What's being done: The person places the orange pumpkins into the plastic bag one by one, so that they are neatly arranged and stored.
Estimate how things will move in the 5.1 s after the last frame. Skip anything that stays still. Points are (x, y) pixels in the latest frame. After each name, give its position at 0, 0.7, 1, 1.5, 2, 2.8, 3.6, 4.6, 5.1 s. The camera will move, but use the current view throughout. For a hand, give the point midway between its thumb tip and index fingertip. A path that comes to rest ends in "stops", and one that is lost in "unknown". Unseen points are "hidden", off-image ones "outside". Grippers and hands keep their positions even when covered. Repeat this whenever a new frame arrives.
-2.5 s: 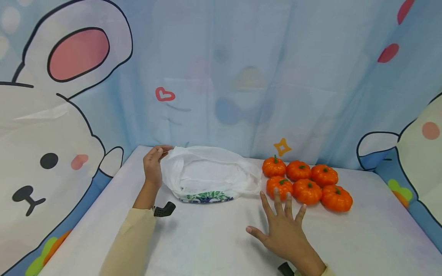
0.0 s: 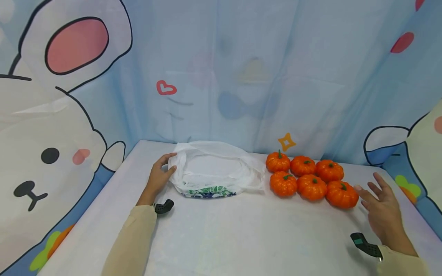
small orange pumpkin: (342, 195) (342, 195) (342, 195) (342, 194) (341, 194) (343, 192) (346, 190) (342, 186) (344, 185)
right hand: (375, 177) (357, 187) (356, 188) (356, 190) (356, 190) (359, 189) (362, 188) (359, 183) (360, 183)

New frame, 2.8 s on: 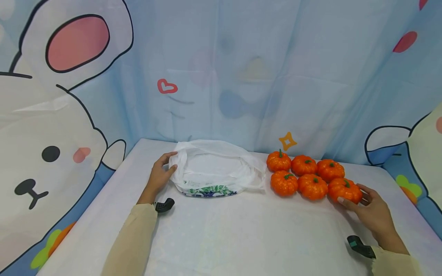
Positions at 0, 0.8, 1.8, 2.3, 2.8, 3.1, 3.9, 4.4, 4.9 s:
small orange pumpkin: (344, 192) (347, 190) (344, 186) (346, 185) (346, 183) (348, 179) (345, 183) (338, 185) (323, 189)
right hand: (360, 188) (362, 188) (360, 182) (361, 182) (362, 181) (364, 178) (360, 180) (352, 182) (340, 185)

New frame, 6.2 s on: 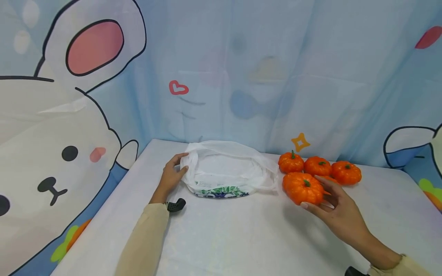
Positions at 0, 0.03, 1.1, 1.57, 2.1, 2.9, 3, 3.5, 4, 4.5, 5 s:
small orange pumpkin: (304, 189) (303, 189) (281, 169) (266, 163) (250, 158) (226, 148) (223, 148) (217, 151) (213, 156) stops
right hand: (319, 187) (319, 187) (296, 169) (281, 161) (265, 156) (240, 146) (238, 146) (231, 150) (227, 154) stops

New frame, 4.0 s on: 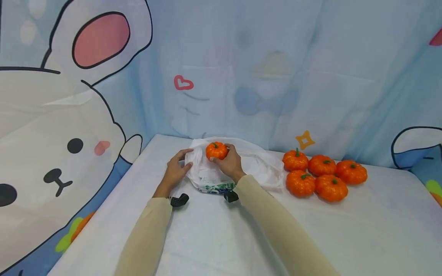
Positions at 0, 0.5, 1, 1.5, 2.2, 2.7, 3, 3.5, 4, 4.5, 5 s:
right hand: (231, 151) (231, 151) (229, 152) (229, 152) (241, 149) (251, 183) (261, 206) (302, 211) (337, 191) (353, 185) (347, 182)

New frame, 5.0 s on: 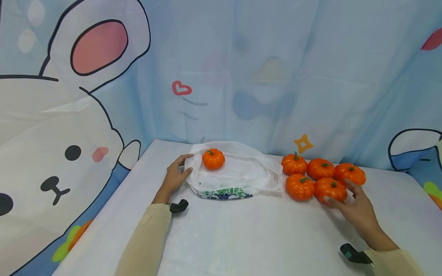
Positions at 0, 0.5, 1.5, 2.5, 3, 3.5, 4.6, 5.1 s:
small orange pumpkin: (330, 191) (329, 190) (333, 189) (323, 173) (307, 163) (277, 160) (239, 154) (235, 157)
right hand: (346, 185) (343, 185) (347, 185) (335, 169) (318, 159) (289, 157) (252, 151) (247, 154)

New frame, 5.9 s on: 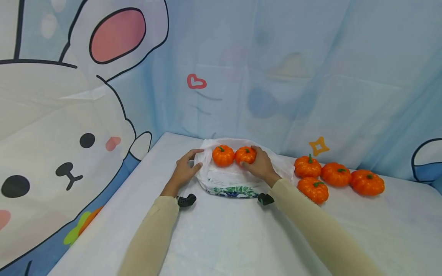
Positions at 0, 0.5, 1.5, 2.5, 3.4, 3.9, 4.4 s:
small orange pumpkin: (314, 189) (314, 189) (314, 189) (313, 191) (318, 185) (307, 172) (285, 158)
right hand: (259, 154) (269, 155) (329, 180) (325, 188) (330, 183) (319, 168) (297, 156)

